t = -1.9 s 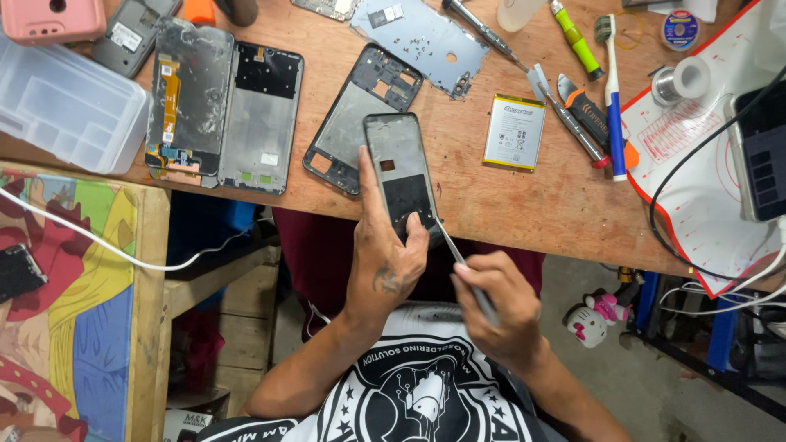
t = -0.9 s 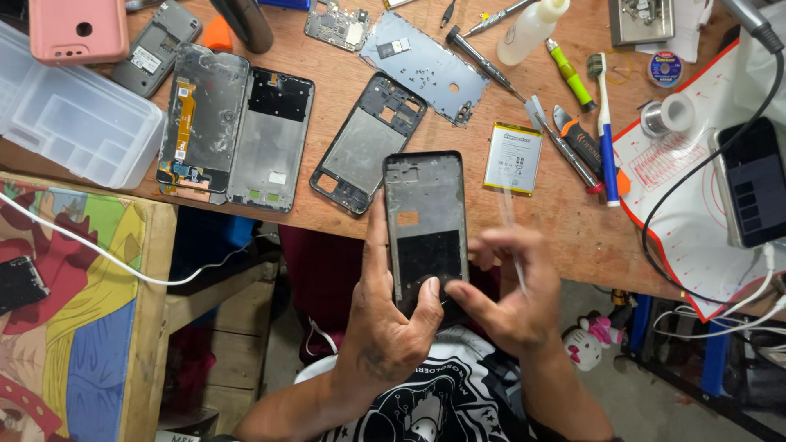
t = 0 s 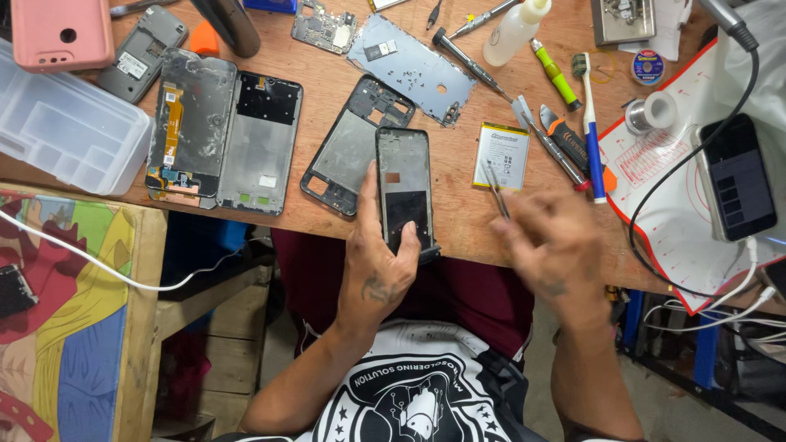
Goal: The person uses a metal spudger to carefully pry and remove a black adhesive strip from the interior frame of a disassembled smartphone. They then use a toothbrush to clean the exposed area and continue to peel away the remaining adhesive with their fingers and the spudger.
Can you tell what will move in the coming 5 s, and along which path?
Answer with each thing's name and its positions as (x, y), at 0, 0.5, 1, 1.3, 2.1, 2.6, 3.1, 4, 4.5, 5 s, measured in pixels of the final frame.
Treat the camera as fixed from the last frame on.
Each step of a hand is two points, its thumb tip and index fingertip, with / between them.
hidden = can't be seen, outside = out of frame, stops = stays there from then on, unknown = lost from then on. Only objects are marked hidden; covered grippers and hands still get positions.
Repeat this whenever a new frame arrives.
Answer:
grey phone frame with black adhesive sheet: (405, 192) (404, 191) (417, 188) (416, 192) (423, 209) (428, 228) (441, 238) (387, 217) (360, 200) (387, 219)
blue and white toothbrush: (591, 128) (617, 116) (494, 212) (486, 187) (497, 190) (502, 160) (489, 177) (491, 220) (456, 273) (436, 218)
left hand: (411, 222)/(372, 158) (409, 222)/(379, 162) (396, 206)/(390, 162) (395, 209)/(390, 159) (401, 223)/(398, 170) (405, 239)/(413, 199) (415, 244)/(429, 206) (400, 225)/(395, 174) (296, 202)/(383, 155) (346, 222)/(346, 187)
right hand: (500, 228)/(511, 201) (604, 162)/(620, 140) (501, 205)/(501, 198) (501, 179)/(503, 176) (519, 178)/(525, 176) (502, 163)/(520, 165) (504, 194)/(510, 179) (446, 252)/(429, 243) (467, 307)/(472, 274) (452, 253)/(448, 229)

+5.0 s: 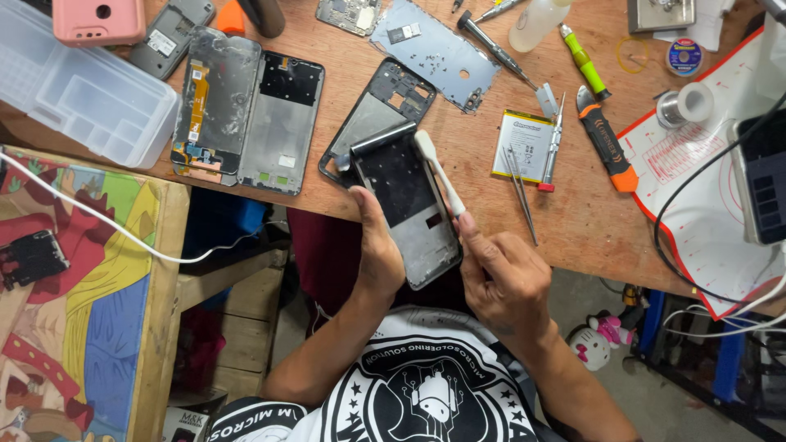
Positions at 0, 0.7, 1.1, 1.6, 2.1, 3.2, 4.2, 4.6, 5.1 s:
grey phone frame with black adhesive sheet: (405, 206) (418, 210) (423, 217) (426, 219) (442, 236) (444, 222) (446, 225) (444, 225) (442, 220)
blue and white toothbrush: (454, 203) (528, 173) (588, 121) (577, 134) stops
left hand: (364, 208)/(366, 171) (392, 181)/(446, 173) (413, 197)/(440, 186) (380, 186)/(447, 182) (396, 197)/(468, 219) (447, 212)/(446, 199) (444, 207)/(437, 182) (428, 201)/(433, 181) (439, 240)/(412, 159)
right hand: (468, 242)/(466, 216) (529, 211)/(536, 184) (588, 168)/(601, 131) (449, 221)/(463, 168) (441, 216)/(452, 191) (465, 186)/(455, 184) (465, 186)/(460, 185) (461, 185)/(456, 181) (440, 199)/(456, 167)

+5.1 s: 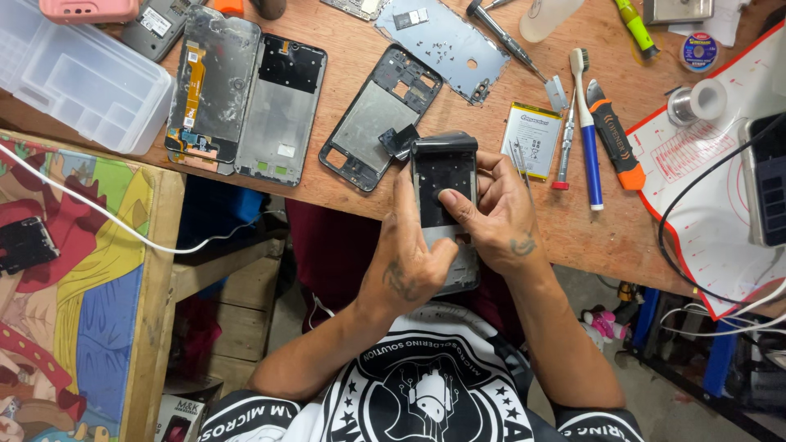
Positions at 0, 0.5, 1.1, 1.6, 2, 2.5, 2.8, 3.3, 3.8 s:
grey phone frame with black adhesive sheet: (445, 216) (451, 220) (456, 218) (460, 218) stops
left hand: (441, 238)/(415, 152) (448, 248)/(430, 165) (455, 227)/(438, 159) (469, 232)/(448, 172) (471, 234)/(451, 176) (469, 230)/(460, 162) (461, 198)/(461, 179) (441, 197)/(446, 155) (461, 197)/(458, 174)
right hand: (444, 194)/(461, 160) (440, 198)/(463, 163) (459, 193)/(470, 164) (449, 202)/(470, 172) (446, 203)/(469, 171) (465, 183)/(476, 164) (479, 188)/(479, 167) stops

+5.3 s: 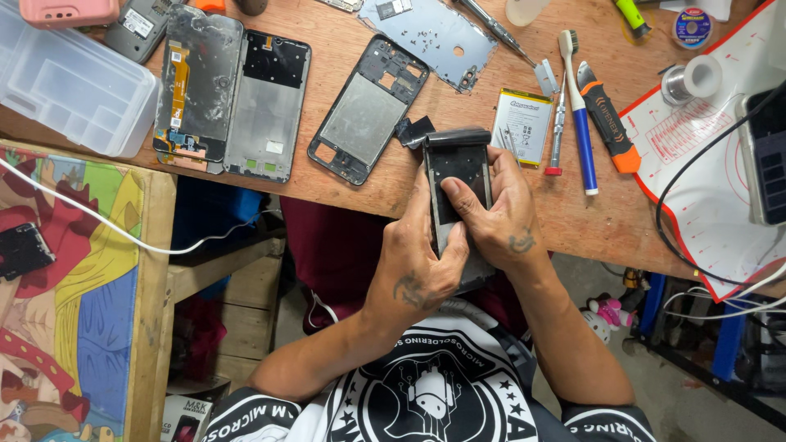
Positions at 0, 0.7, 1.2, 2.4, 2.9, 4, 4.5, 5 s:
grey phone frame with black adhesive sheet: (459, 211) (470, 213) (460, 211) (466, 218) (465, 229) (428, 217) (438, 215) (439, 217)
metal tweezers (spudger): (507, 142) (507, 142) (507, 142) (507, 142) (507, 142) (554, 157) (548, 188) (496, 189)
left hand: (459, 225)/(432, 158) (463, 232)/(434, 153) (464, 224)/(456, 170) (466, 234)/(459, 191) (468, 235)/(463, 201) (422, 200)/(432, 189) (427, 197)/(439, 190) (431, 199)/(442, 191)
right hand: (448, 184)/(463, 154) (447, 194)/(476, 155) (461, 183)/(462, 152) (480, 164)/(460, 165) (461, 171)/(458, 172) (557, 194)/(573, 170) (529, 196)/(529, 188) (483, 194)/(485, 190)

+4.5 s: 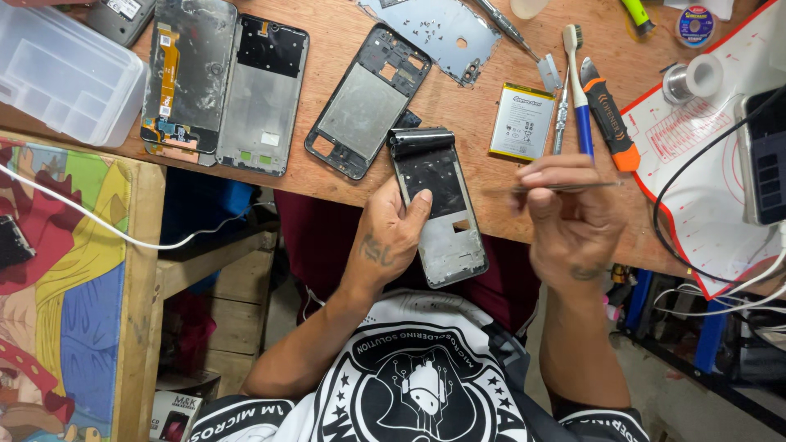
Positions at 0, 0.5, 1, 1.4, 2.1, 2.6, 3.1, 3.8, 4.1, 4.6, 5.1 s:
grey phone frame with black adhesive sheet: (440, 209) (441, 211) (443, 216) (448, 221) (448, 224) (445, 218) (453, 227) (460, 237) (465, 236) (460, 232) (457, 234)
metal tweezers (spudger): (565, 187) (508, 187) (559, 179) (526, 168) (510, 174) (534, 124) (511, 121) stops
left hand: (429, 191)/(441, 183) (434, 193)/(444, 185) (437, 196)/(448, 187) (441, 206)/(450, 194) (442, 207)/(451, 195) (436, 197)/(449, 189) (442, 199)/(457, 190) (450, 206)/(458, 193) (452, 207)/(467, 195) (450, 201)/(462, 192) (445, 202)/(459, 193)
right hand: (536, 192)/(535, 184) (488, 189)/(489, 185) (536, 175)/(540, 174) (501, 163)/(507, 160) (487, 176)/(491, 169) (519, 145)/(536, 130) (485, 165)/(484, 143) (467, 172)/(482, 153) (509, 156)/(494, 153) (470, 200)/(483, 149) (474, 215)/(482, 151)

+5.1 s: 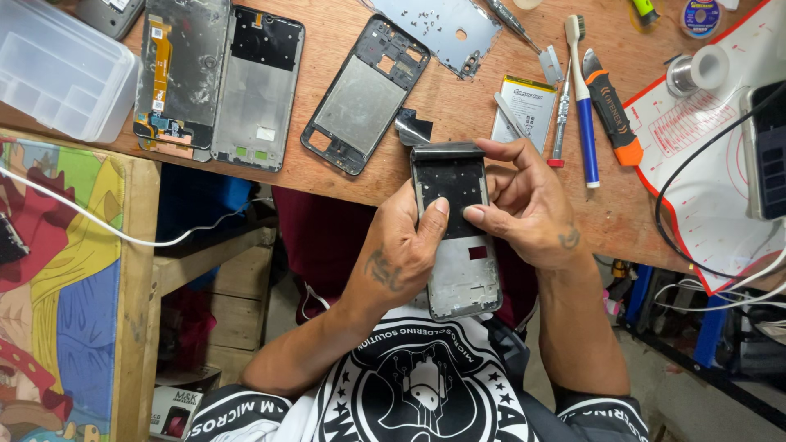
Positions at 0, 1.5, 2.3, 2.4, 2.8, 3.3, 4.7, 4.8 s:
metal tweezers (spudger): (511, 120) (511, 120) (511, 120) (511, 120) (511, 120) (511, 120) (539, 130) (569, 140)
right hand: (472, 212)/(481, 147) (471, 205)/(477, 146) (466, 175)/(484, 155) (464, 180)/(485, 158) (469, 189)/(489, 160) (468, 207)/(477, 164) (541, 142)/(556, 141) (543, 151)/(561, 148)

